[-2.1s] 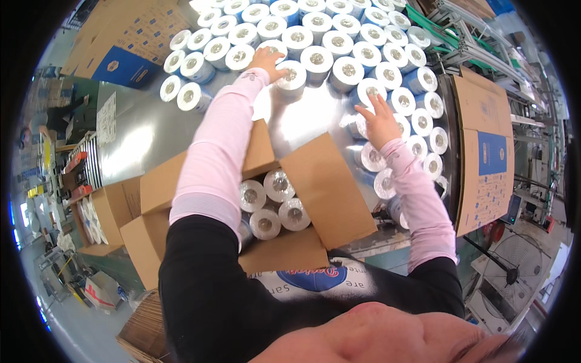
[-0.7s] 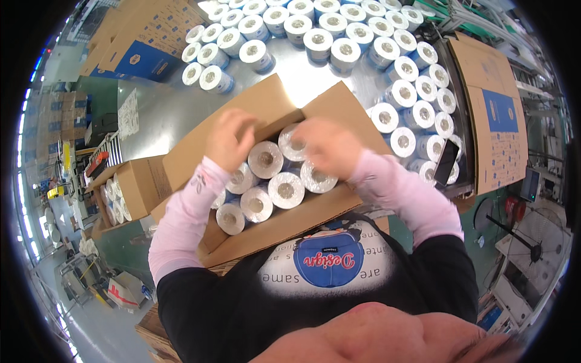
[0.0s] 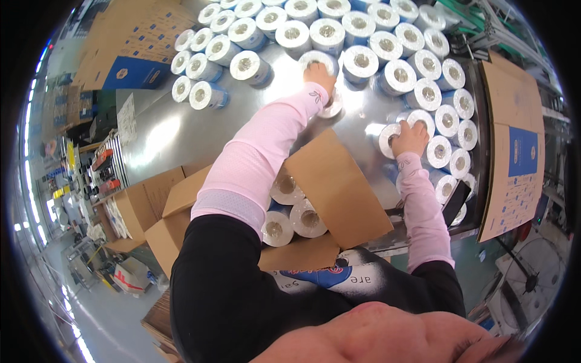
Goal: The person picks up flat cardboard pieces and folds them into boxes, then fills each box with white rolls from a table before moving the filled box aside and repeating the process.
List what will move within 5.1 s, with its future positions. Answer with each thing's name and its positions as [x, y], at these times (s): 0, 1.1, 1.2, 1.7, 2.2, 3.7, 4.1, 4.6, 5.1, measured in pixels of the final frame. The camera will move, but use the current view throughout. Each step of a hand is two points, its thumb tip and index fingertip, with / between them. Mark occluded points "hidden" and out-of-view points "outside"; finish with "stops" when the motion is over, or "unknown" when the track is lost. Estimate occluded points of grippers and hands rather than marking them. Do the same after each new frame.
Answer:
brown cardboard box: [281, 209] [281, 209] [281, 209] [281, 209] [281, 209] [281, 209] [270, 199] [279, 192] [259, 198]
pair of wrapped white rolls: [322, 82] [208, 240] [208, 240] hidden hidden hidden hidden hidden hidden
pair of wrapped white rolls: [406, 133] [226, 235] [226, 235] [226, 235] [226, 235] [226, 235] [226, 235] [226, 235] hidden
pair of wrapped white rolls: hidden [203, 97] [203, 97] [237, 98] [254, 77] [201, 305] [203, 355] [203, 355] hidden
pair of wrapped white rolls: hidden [314, 100] [343, 83] [342, 82] [347, 86] [295, 193] [344, 211] hidden hidden
left hand: [328, 90]/[330, 79] [187, 158]/[186, 144] [193, 113]/[187, 103] [231, 99]/[227, 86] [267, 87]/[267, 75] [249, 244]/[248, 219] [178, 250]/[167, 239] [231, 233]/[201, 212] [192, 229]/[208, 211]
right hand: [397, 136]/[401, 126] [267, 154]/[249, 138] [335, 84]/[333, 66] [339, 85]/[347, 63] [336, 91]/[347, 83] [296, 220]/[284, 216] [402, 180]/[402, 176] [297, 132]/[298, 116] [327, 236]/[318, 206]

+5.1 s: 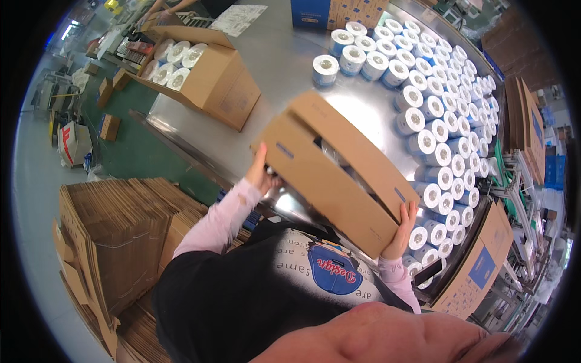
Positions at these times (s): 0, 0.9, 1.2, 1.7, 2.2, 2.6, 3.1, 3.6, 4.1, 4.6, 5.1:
brown cardboard box: [336, 172] [260, 11] stops
brown cardboard box: [476, 265] [476, 265] [472, 263] [499, 271] [410, 140] [336, 184] [342, 181] [347, 190] [374, 184] [343, 192] [317, 150]
left hand: [262, 145]/[276, 146] [450, 277]/[455, 278] [486, 346]/[495, 342] outside [315, 56]/[297, 11] [264, 77]/[262, 51] [231, 111]/[223, 80] [287, 223]/[288, 189] [280, 153]/[285, 150] [252, 136]/[278, 125] [257, 102]/[252, 65]
right hand: [405, 224]/[401, 204] [458, 236]/[466, 239] [435, 284]/[449, 287] [471, 305]/[481, 302] [465, 283]/[471, 272] [404, 254]/[424, 234] [381, 235]/[393, 241] [398, 187]/[404, 173] [444, 225]/[454, 209] [399, 213]/[390, 198] [384, 202]/[390, 190]

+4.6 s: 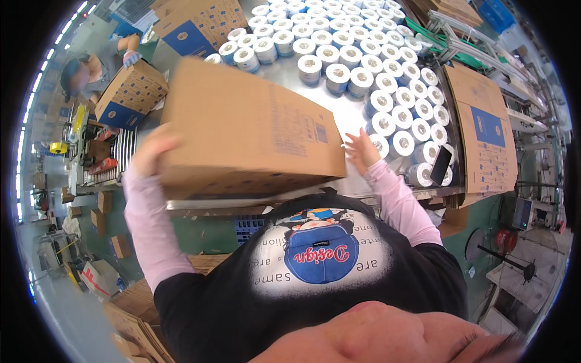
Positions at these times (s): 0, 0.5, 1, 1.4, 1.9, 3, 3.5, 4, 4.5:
brown cardboard box: [254, 132] [247, 130] [272, 128] [296, 160] [308, 162] [312, 157] stops
pair of wrapped white rolls: hidden hidden hidden [314, 79] [314, 79] [307, 59] [319, 151] stops
pair of wrapped white rolls: hidden hidden hidden hidden hidden [396, 93] [352, 148] [347, 147] [347, 147]
pair of wrapped white rolls: hidden hidden hidden hidden hidden hidden hidden [353, 74] [337, 89]
pair of wrapped white rolls: hidden hidden hidden hidden hidden hidden hidden [409, 99] [401, 115]
left hand: [178, 140]/[197, 128] [192, 131]/[172, 111] [182, 136]/[188, 139] [216, 142]/[218, 136] [245, 128]/[238, 132] [297, 57]/[299, 55] [318, 161]/[320, 152] [345, 88]/[343, 82] [339, 98]/[336, 90]
right hand: [356, 131]/[345, 128] [341, 134]/[341, 122] [371, 95]/[371, 80] [374, 107]/[370, 91] [331, 126]/[330, 111] [410, 90]/[407, 85] [354, 153]/[349, 149] [357, 122]/[353, 100] [397, 123]/[393, 113]

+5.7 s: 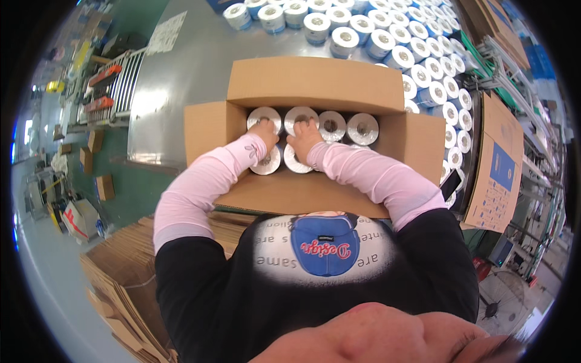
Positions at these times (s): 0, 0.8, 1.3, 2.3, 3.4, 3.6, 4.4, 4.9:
pair of wrapped white rolls: [300, 140] [301, 155] [301, 155] hidden hidden hidden hidden hidden
pair of wrapped white rolls: hidden [378, 88] [360, 76] [262, 140] stops
pair of wrapped white rolls: hidden [415, 153] [392, 122] [291, 140] stops
pair of wrapped white rolls: hidden hidden hidden [337, 31] [371, 37] [333, 85] [309, 142] [309, 142]
pair of wrapped white rolls: hidden hidden hidden [420, 94] [409, 111] [437, 76] [361, 137] [361, 137]
pair of wrapped white rolls: hidden hidden hidden hidden hidden [344, 41] [344, 41] [318, 37]
left hand: [270, 145]/[270, 141] [388, 96]/[376, 79] [364, 84]/[355, 75] [272, 141]/[278, 132] [362, 26]/[365, 24] [350, 104]/[356, 88] [314, 82]/[315, 82] [319, 49]/[312, 37]
right hand: [299, 147]/[295, 139] [401, 141]/[403, 130] [387, 126]/[390, 127] [309, 146]/[296, 129] [405, 114]/[407, 111] [456, 87]/[444, 72] [426, 155]/[430, 142] [417, 171]/[423, 156]

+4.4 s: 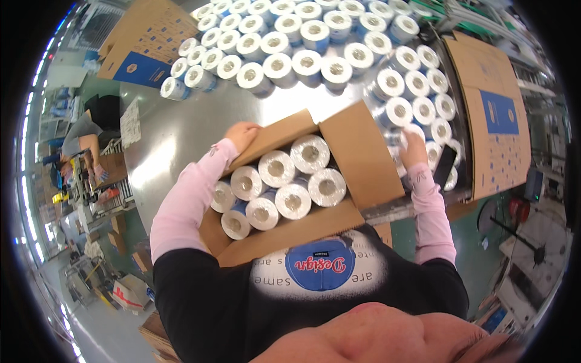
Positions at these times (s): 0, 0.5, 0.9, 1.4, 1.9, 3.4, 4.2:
pair of wrapped white rolls: [265, 73] [245, 80] [238, 79] [178, 256] [193, 240] [197, 244] [197, 244]
pair of wrapped white rolls: [409, 145] [409, 149] [413, 129] [241, 192] [229, 213] stops
pair of wrapped white rolls: hidden hidden hidden hidden [244, 108] [262, 118] [278, 178]
pair of wrapped white rolls: hidden hidden hidden hidden hidden [372, 54] [319, 169]
left hand: [255, 132]/[258, 129] [256, 86]/[246, 76] [223, 88]/[222, 78] [201, 241]/[200, 228] [215, 221]/[215, 202] [243, 121]/[250, 102] [187, 218]/[175, 203]
right hand: [403, 146]/[401, 130] [404, 161]/[404, 144] [415, 130]/[414, 126] [259, 196]/[244, 177] [254, 201]/[223, 187] [397, 62]/[382, 53] [324, 182]/[312, 176]

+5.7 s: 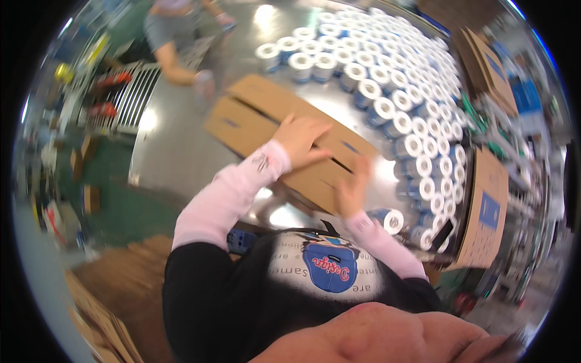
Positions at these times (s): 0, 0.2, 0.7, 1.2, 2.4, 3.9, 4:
brown cardboard box: [290, 141] [239, 109] [218, 89] [218, 89] [218, 89] hidden hidden
brown cardboard box: [483, 209] [483, 209] [483, 209] [486, 210] [352, 176] [360, 188] [359, 177]
single wrapped white roll: [390, 221] [390, 221] [390, 221] [432, 188] hidden hidden hidden
left hand: [326, 150]/[327, 129] [277, 133]/[280, 103] [319, 176]/[306, 159] [415, 174]/[410, 171] [264, 110]/[239, 80] [324, 213]/[327, 174] [326, 180]/[331, 149]
right hand: [344, 179]/[352, 159] [306, 144]/[304, 128] [458, 222]/[471, 222] [456, 240]/[468, 237] [434, 172]/[435, 153] [443, 132]/[444, 119] [435, 134]/[438, 114]

